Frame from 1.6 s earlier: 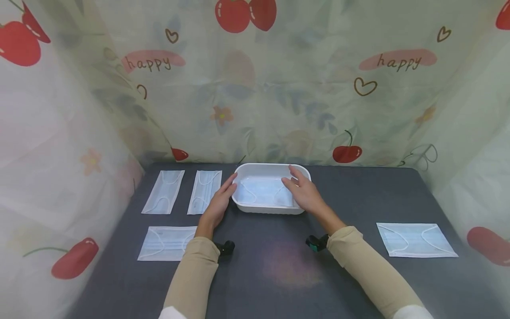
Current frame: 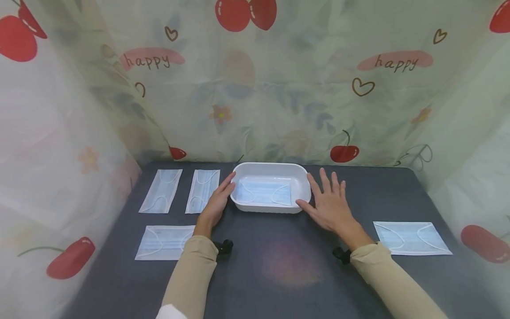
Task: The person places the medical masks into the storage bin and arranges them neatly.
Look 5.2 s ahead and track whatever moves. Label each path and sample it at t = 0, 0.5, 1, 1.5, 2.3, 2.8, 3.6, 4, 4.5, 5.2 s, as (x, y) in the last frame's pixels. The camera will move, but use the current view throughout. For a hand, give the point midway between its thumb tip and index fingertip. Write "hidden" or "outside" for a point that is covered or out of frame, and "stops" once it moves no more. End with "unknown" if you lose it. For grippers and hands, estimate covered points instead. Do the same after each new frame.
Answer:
light blue medical mask: (412, 238) (412, 238) (412, 238) (412, 238) (412, 238) (409, 239) (404, 239) (396, 239) (390, 240) (378, 237)
right hand: (302, 187) (318, 187) (338, 192) (362, 195) (391, 207) (406, 214) (417, 223) (419, 225) (414, 229) (399, 223)

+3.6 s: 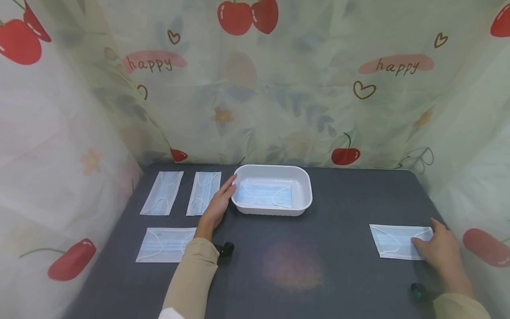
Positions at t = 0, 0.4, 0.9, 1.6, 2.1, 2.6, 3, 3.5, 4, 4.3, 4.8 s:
light blue medical mask: (406, 242) (398, 242) (392, 243) (379, 240) (372, 231) (365, 221) (358, 211) (342, 196) (321, 193) (310, 190) (298, 185)
right hand: (418, 225) (421, 228) (415, 232) (400, 226) unknown

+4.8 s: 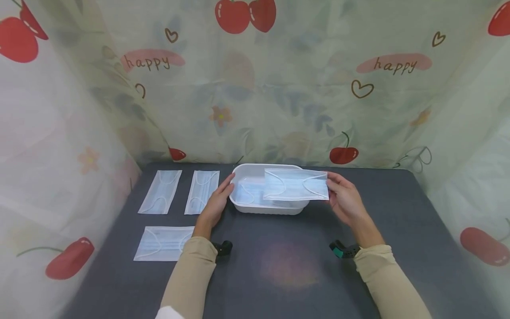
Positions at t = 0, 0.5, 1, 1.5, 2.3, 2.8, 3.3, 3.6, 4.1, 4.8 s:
light blue medical mask: (296, 184) (286, 185) (273, 183) (264, 184) (260, 189) (261, 191) (262, 192) stops
right hand: (321, 175) (310, 174) (299, 172) (288, 173) (283, 177) (279, 178) (281, 175) (290, 173) (306, 175) (303, 187)

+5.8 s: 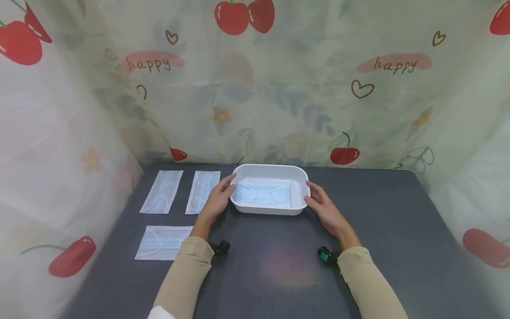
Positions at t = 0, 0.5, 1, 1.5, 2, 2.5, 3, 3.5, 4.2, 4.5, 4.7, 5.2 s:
light blue medical mask: (202, 192) (202, 192) (202, 192) (202, 192) (202, 192) (204, 191) (204, 192) (204, 189) (199, 185) (197, 178) (198, 172) (210, 162)
left hand: (236, 178) (233, 178) (221, 180) (205, 188) (197, 193) (197, 196) (197, 197) (197, 194) (192, 191) (188, 184) (188, 180) (196, 170)

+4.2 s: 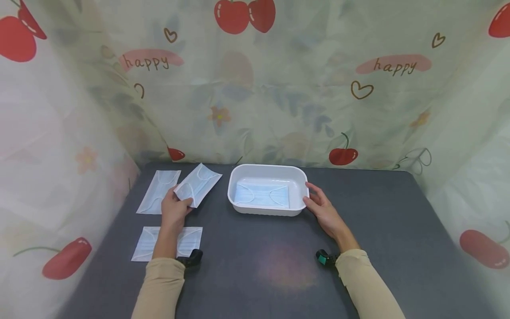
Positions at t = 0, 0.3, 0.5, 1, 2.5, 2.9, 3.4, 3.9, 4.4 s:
light blue medical mask: (198, 185) (195, 178) (196, 173) (208, 163) (253, 168) (258, 177) (263, 184) (263, 188) (263, 191)
left hand: (190, 191) (186, 185) (186, 181) (195, 170) (233, 165) (240, 169) (247, 174) (248, 176) (244, 176)

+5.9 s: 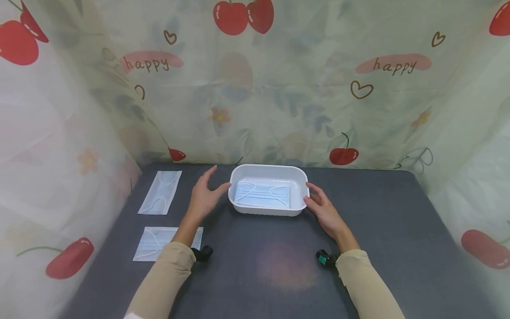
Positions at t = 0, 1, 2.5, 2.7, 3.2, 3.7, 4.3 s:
left hand: (224, 174) (182, 180) (155, 199) (154, 200) (154, 200) (152, 198) (150, 199)

